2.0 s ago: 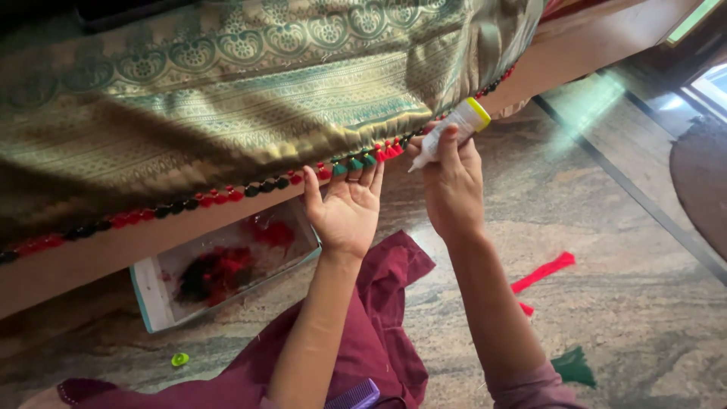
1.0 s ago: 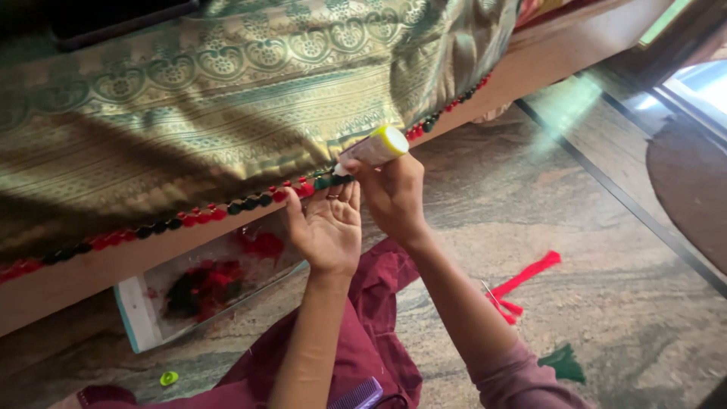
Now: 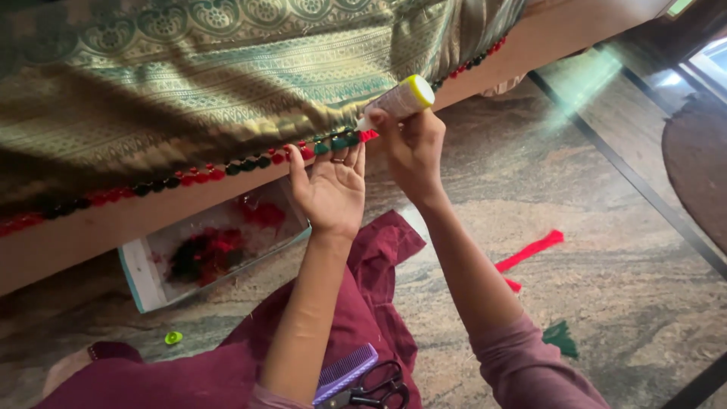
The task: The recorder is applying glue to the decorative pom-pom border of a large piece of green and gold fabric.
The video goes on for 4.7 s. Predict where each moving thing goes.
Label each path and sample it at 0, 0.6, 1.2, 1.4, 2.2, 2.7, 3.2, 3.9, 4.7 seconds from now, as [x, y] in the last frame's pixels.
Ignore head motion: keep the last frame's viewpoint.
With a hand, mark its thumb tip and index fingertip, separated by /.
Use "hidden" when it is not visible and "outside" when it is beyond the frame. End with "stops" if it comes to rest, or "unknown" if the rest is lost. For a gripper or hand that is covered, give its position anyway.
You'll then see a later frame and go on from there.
white glue bottle with yellow base: [399, 102] [377, 107] [390, 103] [388, 107] [407, 102] [426, 89] [410, 97] [423, 96] [435, 92]
green and gold fabric with pom-pom border: [216, 75] [227, 77] [229, 71] [227, 75] [226, 80] [245, 73] stops
left hand: [287, 151]/[331, 133] [285, 151]/[335, 133] [285, 153]/[337, 130] [286, 154]/[338, 131] [290, 156]/[337, 132] [326, 133]/[374, 122] [326, 137]/[370, 129] [324, 138]/[373, 122] [325, 140]/[372, 123]
right hand: [375, 112]/[378, 107] [356, 120]/[364, 110] [370, 116]/[376, 105] [369, 121]/[376, 109] [385, 114]/[391, 103] [404, 102]/[407, 97] [391, 110]/[394, 101] [401, 107]/[405, 99] [414, 101]/[419, 94]

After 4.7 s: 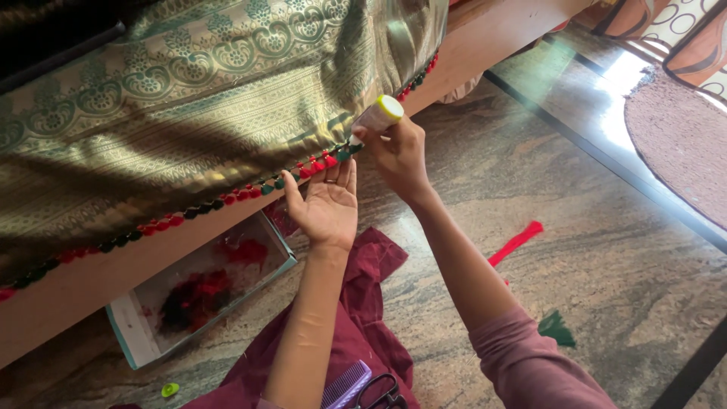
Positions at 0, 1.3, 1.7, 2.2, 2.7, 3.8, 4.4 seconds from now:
white glue bottle with yellow base: [378, 116] [402, 107] [398, 109] [413, 104] [416, 104] [426, 101] [431, 100]
green and gold fabric with pom-pom border: [191, 118] [214, 116] stops
left hand: [280, 173]/[325, 152] [319, 149]/[365, 134] stops
right hand: [359, 127]/[364, 119] [383, 120]/[387, 111] [378, 122]/[382, 108] [390, 114]/[396, 109] [395, 113]/[399, 107] [404, 108]/[413, 103] [410, 105]/[419, 100]

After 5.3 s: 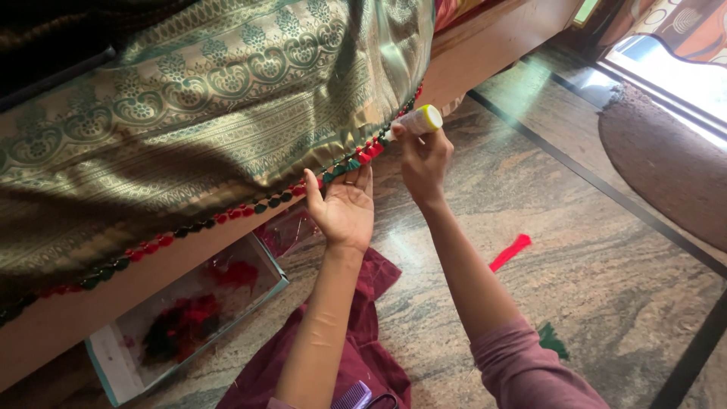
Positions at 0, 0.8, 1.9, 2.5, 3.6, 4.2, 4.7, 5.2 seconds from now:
white glue bottle with yellow base: [417, 122] [416, 123] [320, 63] [295, 42] [276, 55] [297, 62] [298, 66] [309, 70]
green and gold fabric with pom-pom border: [198, 145] [199, 144] [114, 166] [113, 166] [117, 180] stops
left hand: [302, 172]/[346, 155] [304, 172]/[346, 152] [144, 57]/[200, 41] [142, 62]/[198, 28] [151, 73]/[200, 39] [150, 69]/[200, 34] stops
right hand: [398, 124]/[405, 122] [396, 126]/[402, 121] [312, 61]/[307, 59] [280, 47]/[281, 39] [254, 67]/[260, 59] [274, 71]/[279, 65] [277, 74]/[283, 69] [288, 79]/[293, 74]

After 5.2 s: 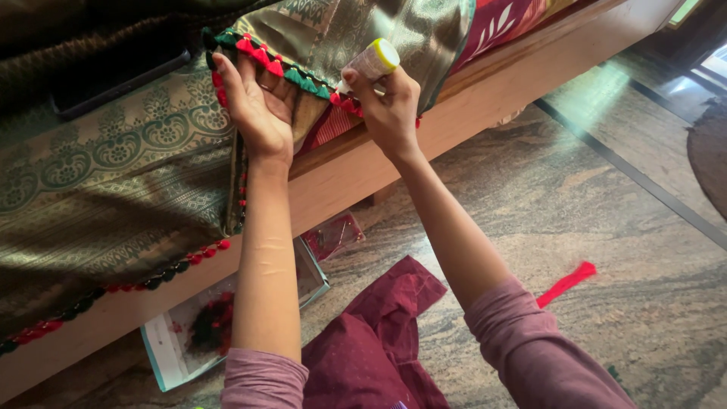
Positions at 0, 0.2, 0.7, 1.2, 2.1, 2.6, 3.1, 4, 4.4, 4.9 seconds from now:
white glue bottle with yellow base: [371, 62] [370, 66] [386, 73] [391, 76] [403, 81] [414, 89] [407, 89] [411, 91] [426, 99] [420, 98]
right hand: [349, 72]/[354, 67] [348, 75]/[354, 71] [366, 79]/[370, 77] [369, 81]/[376, 77] [384, 84]/[387, 83] [396, 90]/[402, 86] [388, 90]/[396, 88] [392, 93]/[398, 91] [407, 98]/[414, 96] [401, 99]/[409, 98]

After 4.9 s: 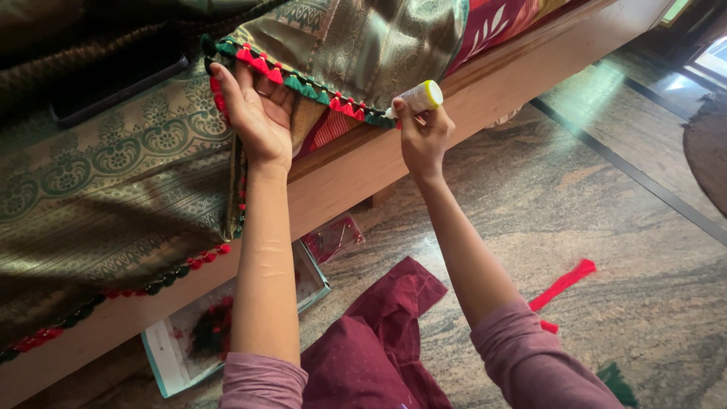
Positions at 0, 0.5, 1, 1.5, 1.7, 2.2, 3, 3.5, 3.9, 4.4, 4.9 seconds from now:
white glue bottle with yellow base: [417, 99] [426, 106] [442, 110] [434, 110] [443, 115] [442, 141] [435, 136] [445, 137] [444, 138] [445, 139] [450, 142]
right hand: [398, 100]/[407, 98] [409, 104]/[414, 103] [425, 108]/[428, 106] [417, 107]/[423, 107] [425, 113]/[428, 113] [423, 137]/[433, 130] [418, 131]/[426, 128] [428, 131]/[437, 128] [428, 130]/[435, 130] [429, 131]/[437, 130] [434, 135]/[440, 134]

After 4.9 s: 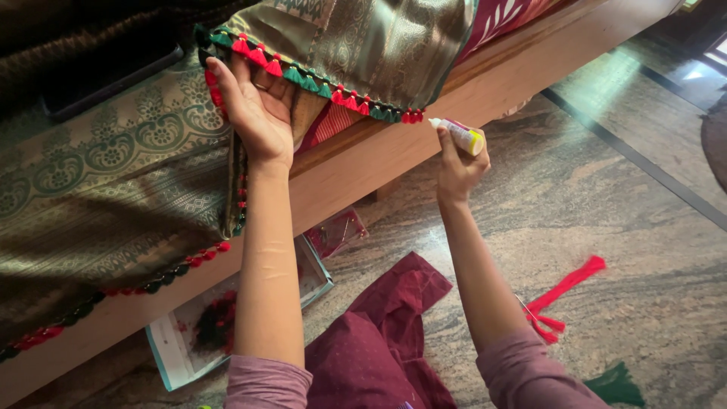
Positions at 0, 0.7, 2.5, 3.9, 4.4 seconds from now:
white glue bottle with yellow base: [461, 135] [480, 159] [472, 271] [432, 289] [402, 286]
green and gold fabric with pom-pom border: [176, 169] [173, 175] [254, 135] [210, 161] [161, 183]
left hand: [206, 70]/[251, 28] [247, 83]/[259, 48] [161, 74]/[107, 29] [185, 156]/[148, 120] [137, 327]/[109, 314]
right hand: [445, 127]/[452, 126] [464, 149]/[474, 149] [452, 268]/[457, 265] [416, 288]/[420, 285] [387, 288]/[388, 285]

